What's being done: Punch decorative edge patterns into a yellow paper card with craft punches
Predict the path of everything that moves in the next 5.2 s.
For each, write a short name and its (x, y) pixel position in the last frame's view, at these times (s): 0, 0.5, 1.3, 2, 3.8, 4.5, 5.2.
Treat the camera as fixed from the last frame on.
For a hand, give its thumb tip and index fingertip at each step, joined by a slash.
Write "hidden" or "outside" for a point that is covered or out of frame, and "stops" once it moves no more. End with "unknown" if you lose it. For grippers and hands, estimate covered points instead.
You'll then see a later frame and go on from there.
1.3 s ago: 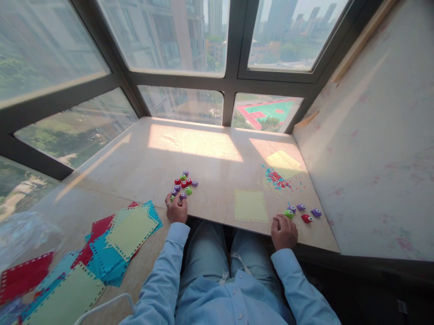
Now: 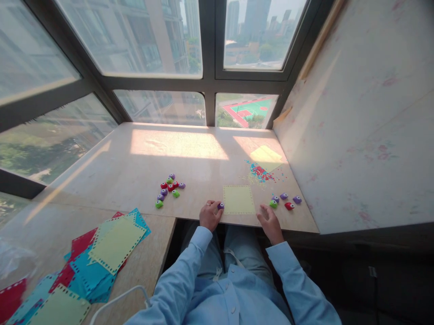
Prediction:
yellow paper card with punched edges: (239, 200) (236, 198) (226, 184) (218, 178) (251, 200) (239, 198) (237, 197)
left hand: (221, 209)/(221, 203) (220, 208)/(220, 202) (220, 208)/(220, 202) (219, 209)/(220, 203) (222, 197)/(218, 194) (219, 206)/(222, 201) (221, 205)/(223, 201)
right hand: (257, 213)/(259, 206) (250, 210)/(251, 205) (247, 195)/(244, 197) (230, 187)/(226, 184) (261, 201)/(259, 206) (249, 197)/(249, 202) (247, 197)/(251, 203)

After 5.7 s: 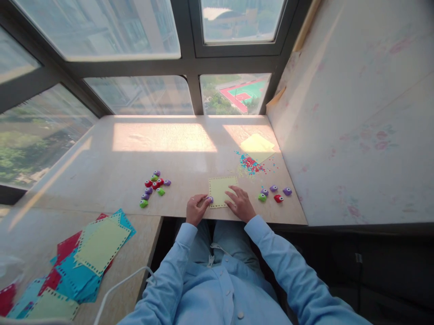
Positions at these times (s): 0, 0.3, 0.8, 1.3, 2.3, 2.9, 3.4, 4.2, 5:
right hand: (227, 201)/(225, 194) (226, 203)/(223, 197) (225, 203)/(224, 197) (226, 203)/(223, 197) (226, 203)/(225, 192) (230, 200)/(228, 191) (236, 199)/(233, 193) stops

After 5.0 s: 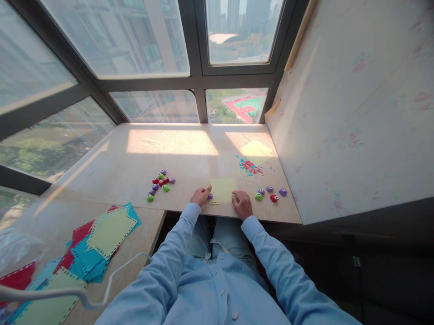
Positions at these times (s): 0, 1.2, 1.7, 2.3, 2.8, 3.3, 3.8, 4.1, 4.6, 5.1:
purple craft punch: hidden (219, 197) (235, 206) (244, 197) (242, 194) (240, 194) (241, 194) (240, 193) stops
right hand: (234, 196)/(231, 194) (231, 204)/(229, 199) (233, 205)/(233, 199) (242, 199)/(245, 193) (244, 196)/(238, 191) (244, 196)/(236, 194) (243, 196)/(236, 193) (242, 196)/(236, 190) (239, 199)/(236, 195) (238, 197)/(238, 194)

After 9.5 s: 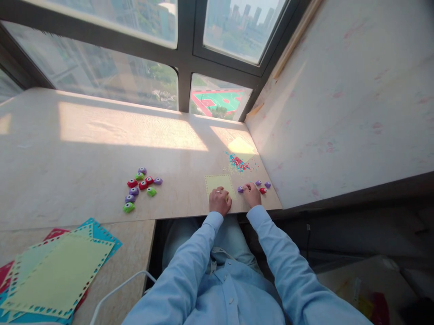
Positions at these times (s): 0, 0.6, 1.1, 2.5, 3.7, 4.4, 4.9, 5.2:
purple craft punch: (158, 181) (158, 181) (158, 181) (158, 181) (158, 183) (179, 193) (202, 196) (203, 197)
left hand: (228, 197)/(229, 195) (227, 197)/(228, 196) (226, 197)/(228, 196) (220, 198)/(222, 197) (165, 188)/(158, 181) (183, 192)/(182, 191) (206, 199)/(203, 192) (208, 199)/(205, 192)
right hand: (244, 187)/(243, 187) (246, 191)/(245, 183) (245, 194)/(247, 186) (243, 196)/(241, 194) (243, 196)/(240, 194) (243, 196)/(240, 194) (242, 197)/(240, 193) (235, 199)/(237, 193)

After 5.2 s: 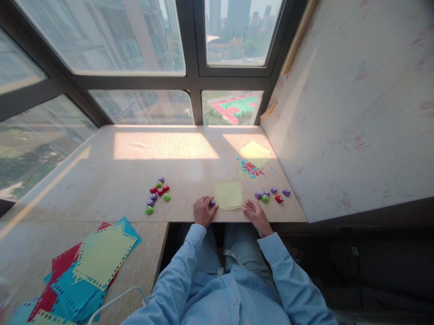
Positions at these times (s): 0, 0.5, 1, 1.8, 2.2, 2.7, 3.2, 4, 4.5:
yellow paper card with punched edges: (229, 196) (229, 195) (236, 187) (254, 193) (260, 207) (258, 211) (264, 212) stops
left hand: (216, 206)/(214, 198) (216, 206)/(214, 199) (214, 203)/(213, 199) (211, 204)/(211, 197) (223, 212)/(221, 203) (228, 208)/(224, 195) (237, 195)/(241, 186) (225, 210)/(226, 204) (226, 209)/(230, 206)
right hand: (243, 207)/(246, 201) (242, 197)/(241, 199) (247, 191)/(246, 192) (265, 205)/(266, 204) (269, 220)/(270, 220) (268, 222)/(269, 221) (275, 222)/(275, 222) (278, 220)/(277, 220) (278, 223)/(277, 224)

